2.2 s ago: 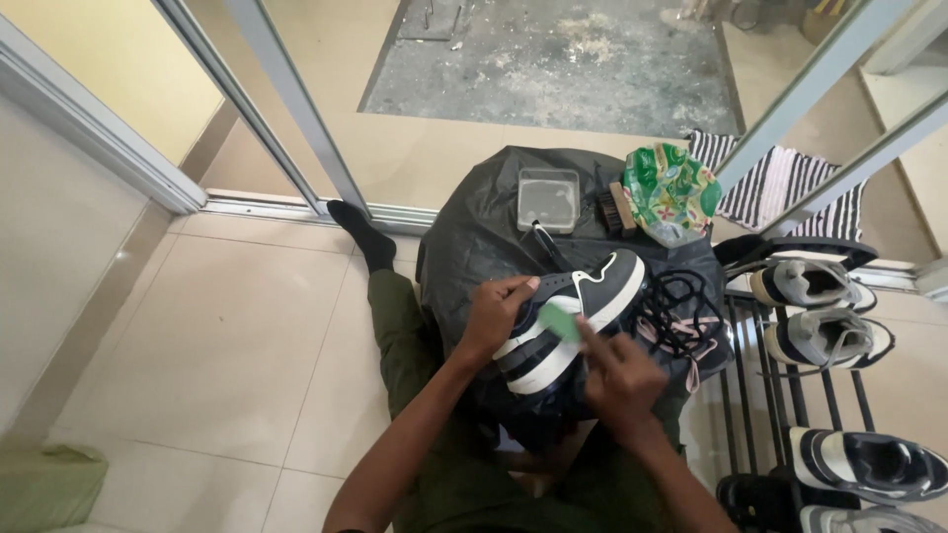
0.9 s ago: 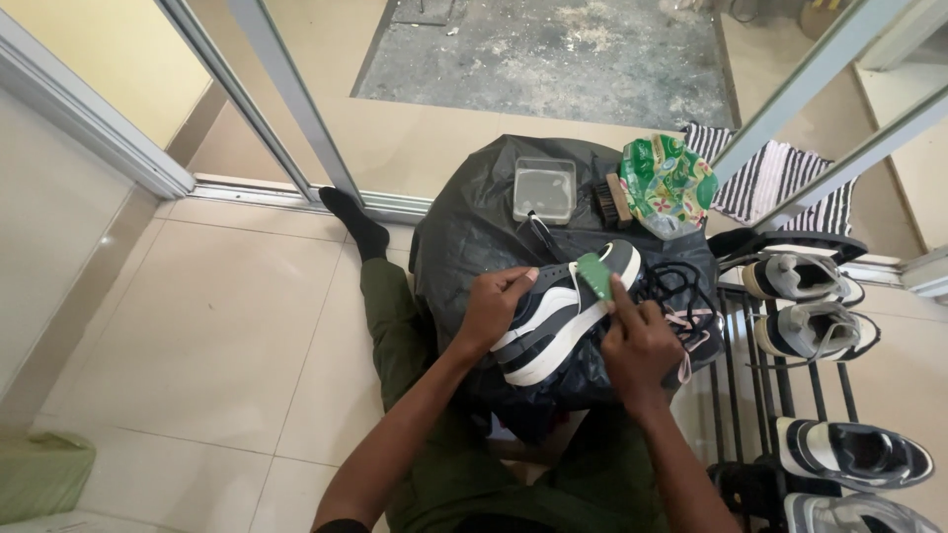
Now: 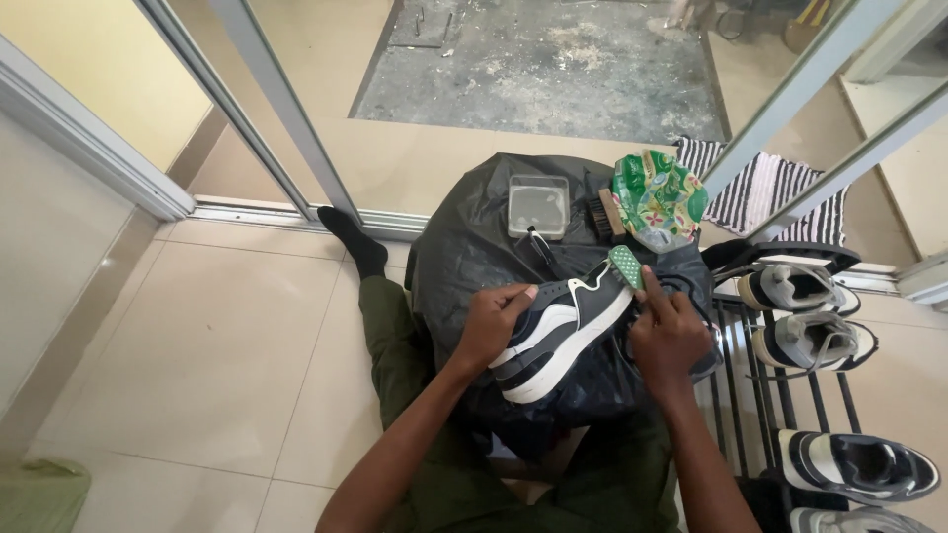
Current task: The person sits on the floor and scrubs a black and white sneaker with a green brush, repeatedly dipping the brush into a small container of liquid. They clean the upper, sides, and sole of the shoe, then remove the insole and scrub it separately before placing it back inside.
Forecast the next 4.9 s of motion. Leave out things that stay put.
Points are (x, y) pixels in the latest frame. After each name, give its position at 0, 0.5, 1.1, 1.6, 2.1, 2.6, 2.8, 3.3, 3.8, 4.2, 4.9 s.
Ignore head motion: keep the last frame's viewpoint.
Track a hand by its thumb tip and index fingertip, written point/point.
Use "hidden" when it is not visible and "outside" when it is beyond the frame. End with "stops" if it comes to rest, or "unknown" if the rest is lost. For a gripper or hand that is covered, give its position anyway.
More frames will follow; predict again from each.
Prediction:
green scrubbing brush: (631, 275) (547, 362) (619, 282) (536, 366) (615, 272) (559, 332) (582, 301) (538, 354) (589, 289) (538, 360) (604, 301)
left hand: (533, 291)/(542, 283) (532, 288)/(539, 280) (535, 286)/(545, 284) (533, 284)/(541, 282) (535, 287)/(542, 284) (524, 276)/(546, 289) (530, 279)/(521, 326) (531, 280)/(553, 295) (534, 287)/(536, 321) (521, 274)/(548, 293) (538, 290)/(546, 285)
right hand: (656, 299)/(651, 270) (583, 385)/(565, 355) (631, 304)/(631, 281) (556, 383)/(549, 359) (632, 294)/(627, 269) (581, 351)/(577, 327) (604, 319)/(598, 295) (568, 369)/(557, 347) (600, 308)/(599, 285) (556, 379)/(550, 355) (617, 325)/(613, 299)

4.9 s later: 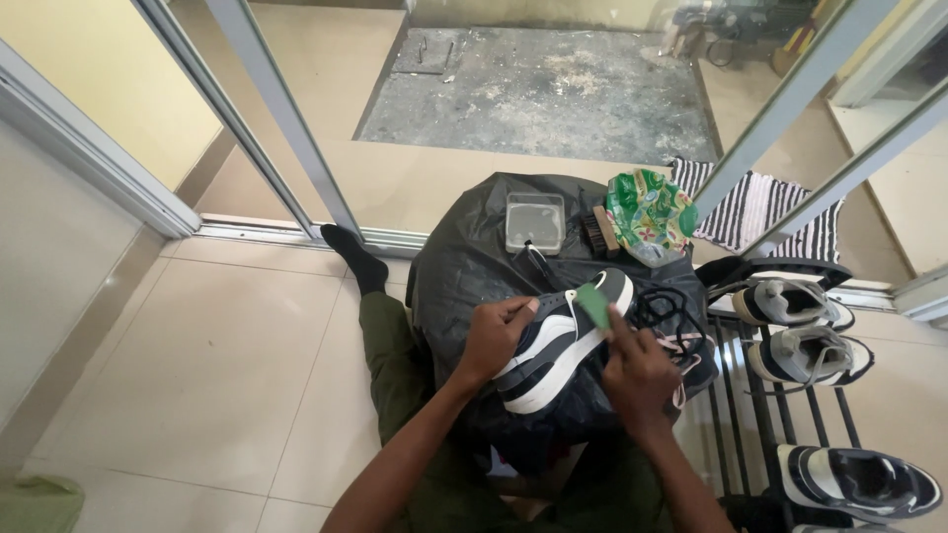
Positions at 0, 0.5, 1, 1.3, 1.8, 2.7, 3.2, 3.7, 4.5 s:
green scrubbing brush: (598, 312) (569, 349) (608, 293) (550, 368) (591, 311) (585, 324) (585, 317) (538, 368) (577, 324)
right hand: (612, 335)/(607, 311) (600, 366)/(589, 342) (625, 316)/(622, 291) (562, 387)/(555, 363) (610, 334)/(604, 309) (618, 351)/(603, 318) (618, 344)/(602, 315) (577, 388)/(554, 362) (595, 346)/(590, 323)

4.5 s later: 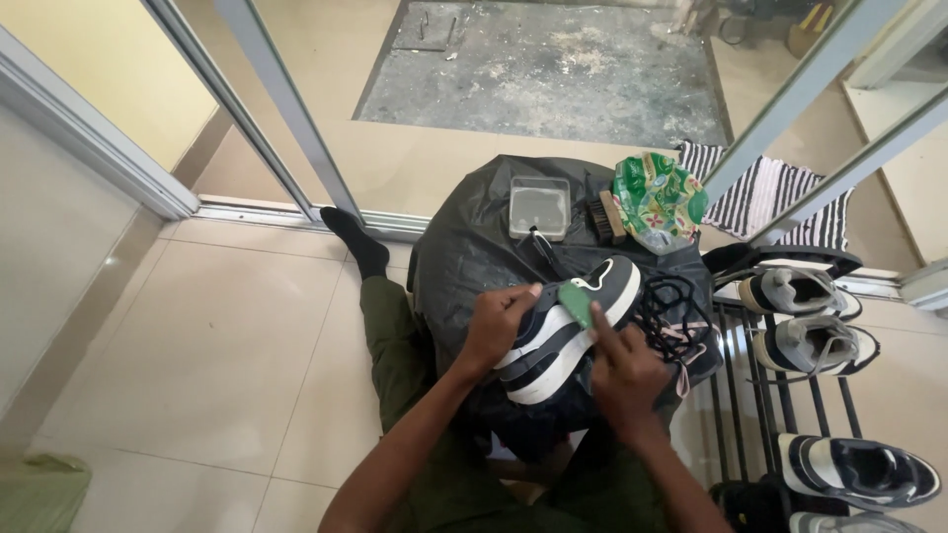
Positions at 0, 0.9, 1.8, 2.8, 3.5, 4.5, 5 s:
green scrubbing brush: (581, 311) (566, 314) (615, 288) (590, 290) (631, 278) (608, 281) (547, 369)
left hand: (540, 286)/(548, 285) (522, 277)/(549, 291) (548, 289)/(557, 304) (532, 285)/(542, 328) (546, 298)/(553, 289) (548, 292)/(556, 292) (539, 290)/(548, 302)
right hand: (599, 333)/(594, 310) (598, 340)/(586, 311) (633, 313)/(625, 288) (601, 312)/(598, 289) (658, 312)/(649, 278) (622, 304)/(619, 281) (564, 390)/(560, 368)

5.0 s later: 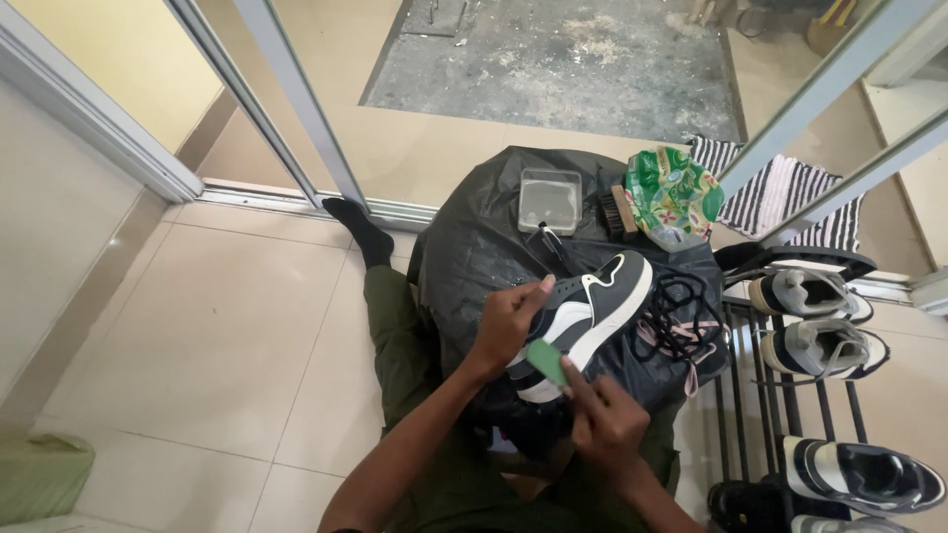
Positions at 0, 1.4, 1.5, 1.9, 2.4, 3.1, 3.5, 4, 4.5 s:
black and white sneaker: (581, 323) (577, 328) (578, 330) (577, 334) (581, 331) (583, 331) (581, 330) (586, 334) (599, 335)
green scrubbing brush: (552, 367) (610, 295) (632, 277) (634, 281) (607, 321) (621, 308) (602, 334) (653, 277) (600, 376)
left hand: (547, 287)/(555, 299) (554, 292)/(560, 287) (558, 292)/(564, 288) (567, 296)/(569, 291) (557, 290)/(561, 289) (557, 289)/(560, 288) (551, 291)/(553, 287) (562, 293)/(564, 290) (582, 313)/(587, 305)
right hand: (569, 389)/(565, 366) (635, 324)/(623, 294) (648, 304)/(642, 279) (649, 312)/(643, 284) (623, 343)/(617, 320) (639, 332)/(632, 309) (623, 356)/(612, 334) (664, 303)/(665, 278) (627, 406)/(621, 375)

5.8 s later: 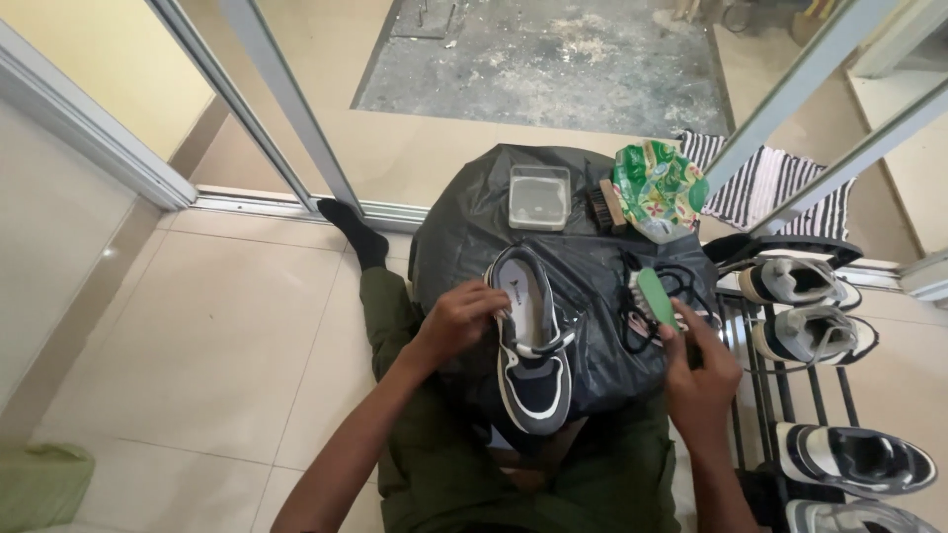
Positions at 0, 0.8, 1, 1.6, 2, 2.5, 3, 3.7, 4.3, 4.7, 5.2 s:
green scrubbing brush: (659, 303) (547, 191) (548, 202) (582, 192) (599, 328) (546, 405) (574, 329) (579, 310) (557, 363) (571, 303) (565, 356)
left hand: (491, 307)/(508, 305) (558, 329)/(537, 296) (548, 324)/(533, 303) (559, 325)/(541, 317) (550, 316)/(543, 311) (551, 311)/(548, 304) (546, 311)/(544, 305) (545, 310)/(544, 306) (545, 308)/(546, 310) (541, 297)/(535, 314) (544, 300)/(543, 311)
right hand: (664, 331)/(675, 302) (550, 200)/(563, 192) (554, 208)/(568, 202) (588, 215)/(596, 211) (608, 329)/(614, 320) (557, 406)/(565, 395) (577, 333)/(592, 327) (585, 309)/(599, 302) (565, 363)/(575, 351) (572, 305)/(587, 295) (572, 351)/(582, 346)

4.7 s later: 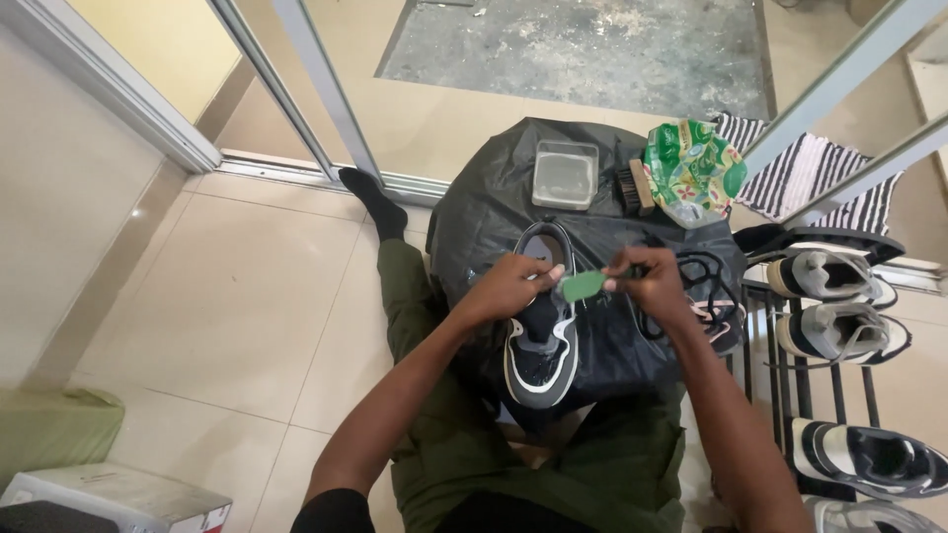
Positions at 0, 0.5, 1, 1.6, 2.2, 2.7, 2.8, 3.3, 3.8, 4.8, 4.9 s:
green scrubbing brush: (591, 283) (582, 335) (571, 327) (593, 264) (551, 406) (591, 263) (583, 286) (577, 335) (571, 345) (566, 362) (565, 357)
left hand: (562, 275)/(555, 291) (565, 277)/(562, 288) (558, 274)/(552, 289) (561, 276)/(553, 293) (562, 270)/(552, 292) (560, 268)/(554, 289) (558, 271)/(550, 288) (561, 268)/(553, 289) (562, 272)/(554, 289) (575, 277)/(564, 290) (581, 279)/(565, 287)
right hand: (592, 285)/(609, 275) (590, 331)/(600, 326) (580, 323)/(590, 313) (601, 261)/(612, 249) (556, 393)/(574, 390) (599, 255)/(607, 243) (590, 280)/(602, 269) (588, 325)/(598, 321) (582, 334)/(593, 328) (580, 354)/(597, 355) (579, 348)/(598, 349)

